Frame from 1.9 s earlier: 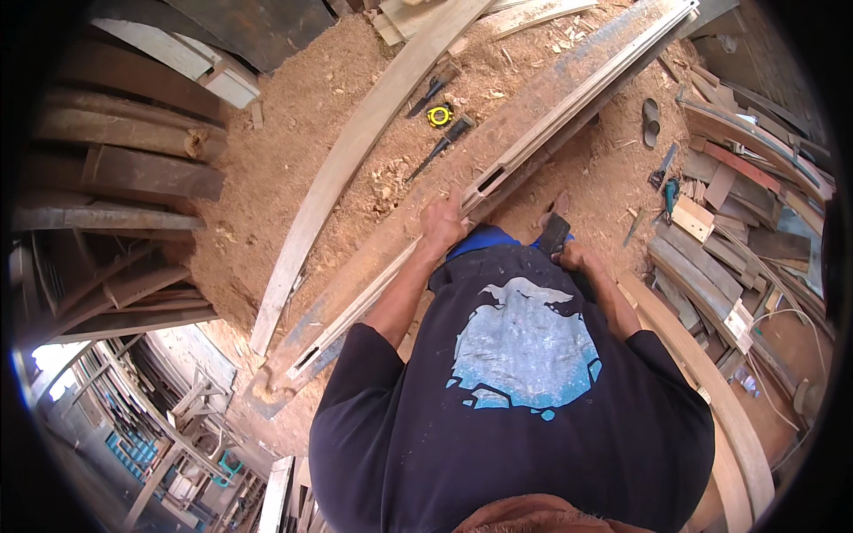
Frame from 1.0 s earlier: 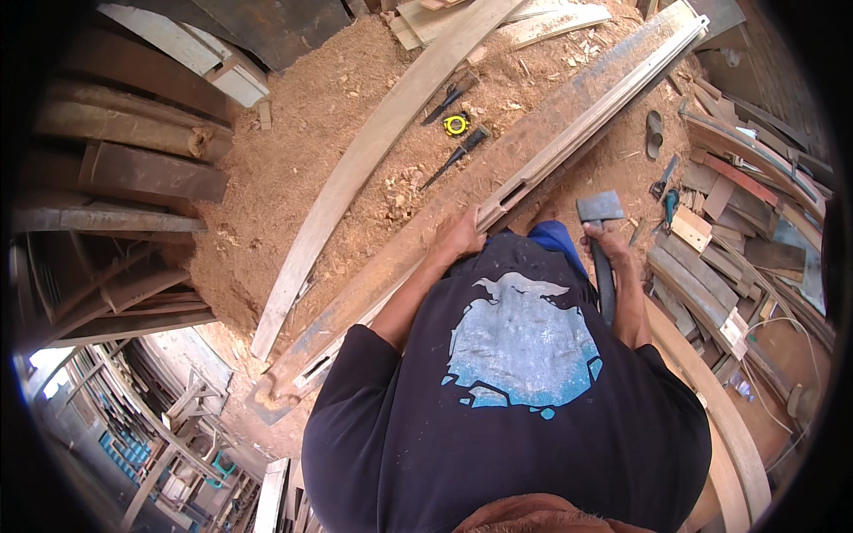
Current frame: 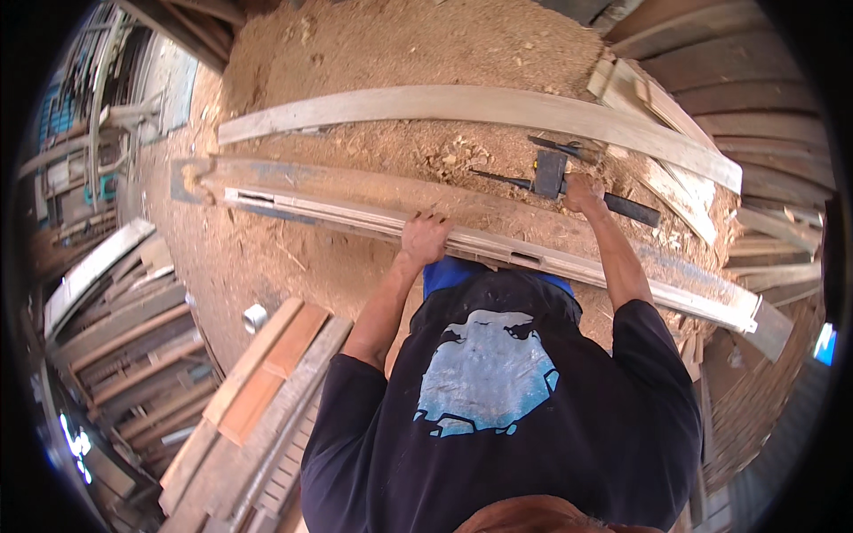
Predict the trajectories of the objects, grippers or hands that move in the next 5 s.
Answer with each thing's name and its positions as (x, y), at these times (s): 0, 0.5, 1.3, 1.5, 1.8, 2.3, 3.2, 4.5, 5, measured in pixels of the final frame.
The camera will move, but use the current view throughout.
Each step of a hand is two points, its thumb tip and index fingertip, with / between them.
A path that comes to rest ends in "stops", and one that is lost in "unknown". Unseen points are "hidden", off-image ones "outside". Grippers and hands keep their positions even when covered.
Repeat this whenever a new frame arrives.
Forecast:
hatchet with black handle: (576, 188) (580, 159) (552, 185) (524, 198) (458, 208) (388, 183) (297, 165) (295, 162) (286, 139)
chisel with wooden handle: (566, 148) (569, 149) (546, 197) (517, 217) (447, 227) (369, 197) (290, 182) (288, 190) (197, 197)
left hand: (443, 237)/(446, 229) (448, 248)/(449, 235) (456, 240)/(460, 225) (455, 244)/(462, 225) (275, 191)/(270, 189) (258, 182)/(261, 184) (267, 178)/(267, 178) (292, 190)/(265, 173) (200, 182)/(196, 186)
right hand: (574, 196)/(571, 186) (576, 158)/(574, 152) (539, 197)/(553, 175) (512, 212)/(528, 195) (448, 216)/(457, 214) (374, 191)/(390, 189) (286, 172)/(298, 168) (282, 175)/(289, 173) (282, 160)/(290, 148)

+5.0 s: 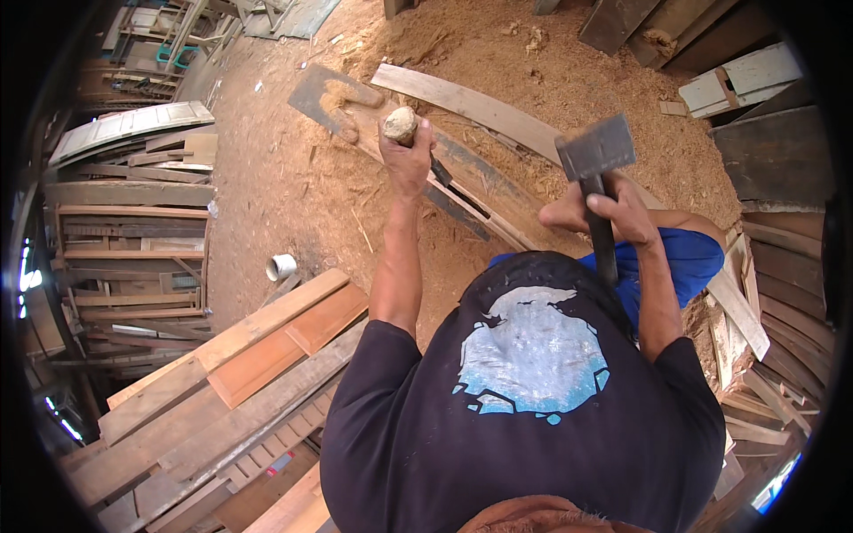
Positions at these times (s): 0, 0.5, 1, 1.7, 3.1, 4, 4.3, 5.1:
hatchet with black handle: (596, 180) (599, 126) (656, 90) (647, 83) (459, 152) (573, 70) (566, 55) (459, 126)
chisel with wooden handle: (411, 137) (409, 134) (411, 138) (410, 141) (422, 180) (415, 135) (422, 135) (422, 151)
left hand: (428, 124)/(417, 124) (424, 129)/(407, 117) (435, 128)/(423, 127) (431, 130)/(419, 130) (442, 174)/(432, 162) (437, 123)/(426, 127) (441, 127)/(432, 128) (445, 149)/(435, 147)
right hand: (588, 199)/(581, 185) (579, 179)/(585, 164) (584, 151)/(592, 123) (579, 139)/(583, 113) (497, 170)/(484, 148) (537, 116)/(546, 92) (521, 99)/(535, 83) (494, 145)/(491, 127)

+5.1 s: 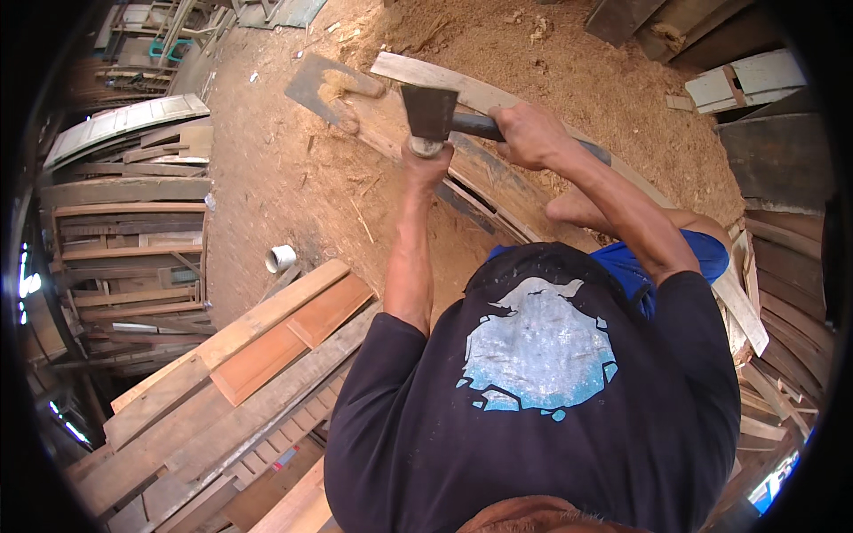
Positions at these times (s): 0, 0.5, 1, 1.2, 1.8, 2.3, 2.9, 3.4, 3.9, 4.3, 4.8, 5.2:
hatchet with black handle: (467, 123) (477, 46) (480, 84) (567, 79) (627, 56) (617, 55) (485, 89) (514, 53) (485, 81) (470, 145) (483, 87) (509, 68)
chisel with wooden handle: (426, 147) (423, 161) (416, 146) (420, 128) (425, 126) (423, 128) (430, 130) (426, 131) (441, 134) (441, 172) (417, 134) (433, 138)
left hand: (450, 145)/(439, 143) (446, 154)/(432, 152) (441, 136)/(424, 134) (444, 117)/(430, 117) (446, 116)/(436, 117) (445, 118)/(435, 119) (452, 125)/(444, 119) (448, 126)/(440, 126) (461, 134)/(453, 130) (461, 156)/(450, 144) (440, 125)/(435, 125) (455, 133)/(448, 131)
right hand: (502, 144)/(499, 124) (452, 112)/(458, 87) (491, 140)/(493, 112) (520, 114)/(524, 89) (575, 67)/(580, 68) (563, 70)/(569, 68) (483, 117)/(491, 96) (502, 92)/(504, 65) (497, 119)/(502, 99) (486, 164)/(478, 143) (496, 130)/(492, 105) (497, 111)/(499, 87)

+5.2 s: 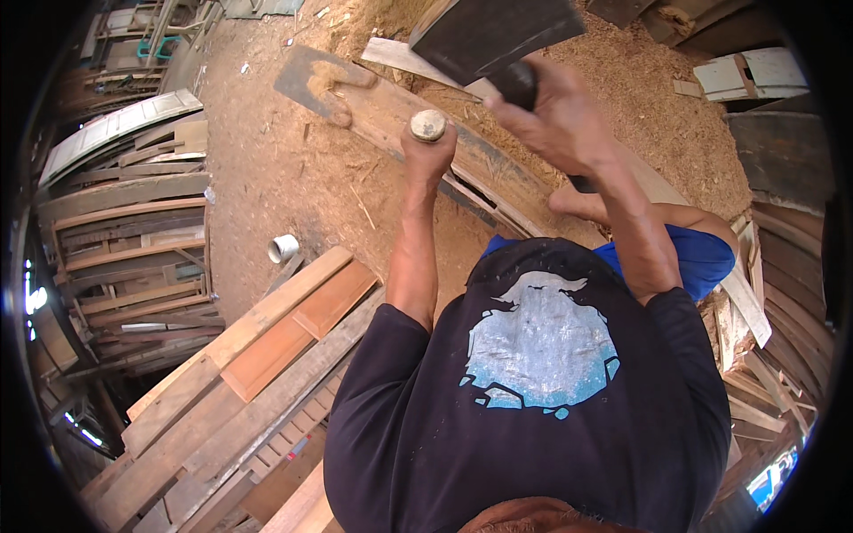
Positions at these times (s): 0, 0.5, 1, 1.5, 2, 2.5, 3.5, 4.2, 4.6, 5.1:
hatchet with black handle: (507, 60) (517, 31) (482, 35) (472, 137) (539, 172) (554, 164) (584, 155) (588, 170) (576, 124) (649, 66)
chisel with wooden handle: (428, 129) (434, 141) (423, 153) (445, 158) (440, 156) (413, 158) (444, 154) (422, 154) (408, 125) (430, 124)
left hand: (450, 123)/(443, 121) (457, 135)/(448, 134) (447, 144)/(438, 144) (469, 151)/(453, 137) (460, 147)/(443, 140) (423, 155)/(405, 151) (462, 145)/(447, 144) (439, 143)/(423, 143) (436, 114)/(425, 117) (452, 115)/(444, 124)
right hand: (494, 110)/(495, 81) (473, 87)/(479, 61) (452, 96)/(458, 68) (485, 174)/(480, 145) (534, 206)/(542, 182) (535, 204)/(549, 184) (565, 189)/(575, 188) (567, 205)/(569, 196) (563, 172)/(570, 156) (601, 118)/(605, 98)

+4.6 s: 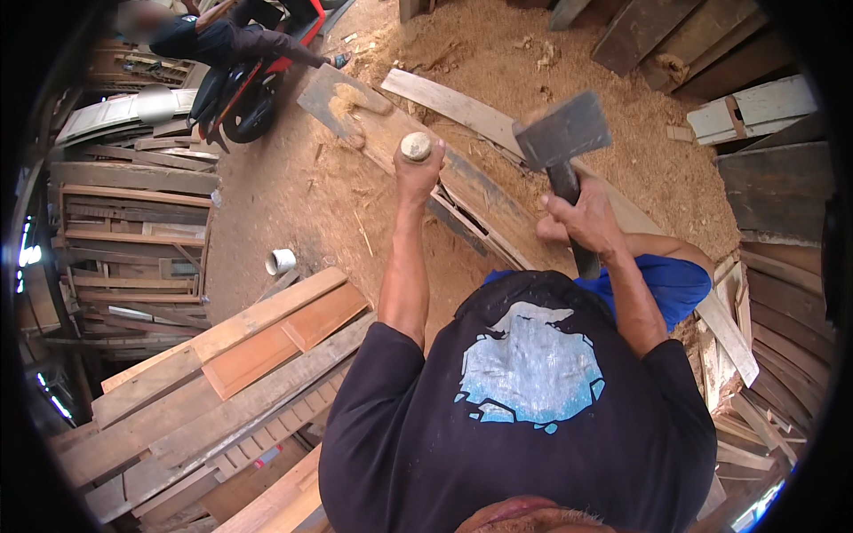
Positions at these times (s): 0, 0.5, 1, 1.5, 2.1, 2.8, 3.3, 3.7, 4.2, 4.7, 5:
hatchet with black handle: (562, 157) (619, 101) (513, 96) (542, 70) (514, 117) (531, 205) (548, 218) (553, 211) (575, 187) (585, 182) (585, 183)
chisel with wooden handle: (417, 151) (436, 152) (452, 153) (462, 161) (454, 179) (449, 199) (453, 200) (458, 195) (452, 192) (459, 184) (463, 183)
left hand: (442, 143)/(432, 145) (457, 146)/(449, 154) (469, 153)/(461, 150) (475, 162)/(466, 153) (473, 175)/(464, 169) (467, 191)/(454, 189) (471, 194)/(457, 192) (475, 188)/(463, 188) (472, 185)/(460, 186) (475, 180)/(465, 177) (480, 180)/(468, 176)
right hand: (547, 198)/(556, 187) (575, 144)/(583, 130) (497, 146)/(507, 122) (497, 116)/(511, 104) (482, 157)/(480, 131) (515, 218)/(511, 205) (523, 221)/(521, 209) (535, 222)/(535, 208) (541, 196)/(551, 186) (549, 187)/(557, 179) (552, 193)/(560, 183)

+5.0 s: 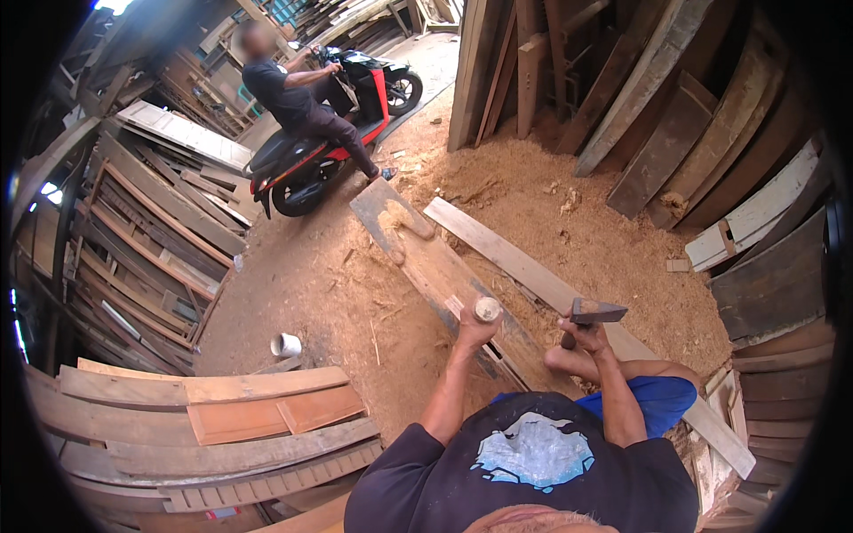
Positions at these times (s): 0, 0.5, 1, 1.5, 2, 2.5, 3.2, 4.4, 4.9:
hatchet with black handle: (589, 316) (590, 315) (592, 315) (592, 314) (590, 260) (558, 235) (508, 281) (498, 314) (547, 267)
chisel with wooden handle: (486, 310) (480, 314) (490, 316) (464, 302) (465, 286) (483, 290) (474, 314) (468, 328) (457, 289)
left hand: (502, 310)/(492, 305) (496, 314)/(488, 307) (505, 315)/(496, 308) (483, 301)/(473, 298) (486, 285)/(479, 288) (497, 292)/(491, 290) (493, 311)/(486, 304) (487, 324)/(480, 315) (479, 287)/(473, 293)
right hand: (560, 324)/(568, 317) (562, 323)/(569, 315) (563, 320)/(569, 313) (562, 318)/(568, 317) (571, 284)/(579, 273) (533, 267)/(542, 258) (524, 311)/(523, 296) (518, 326)/(522, 318) (535, 307)/(534, 283)

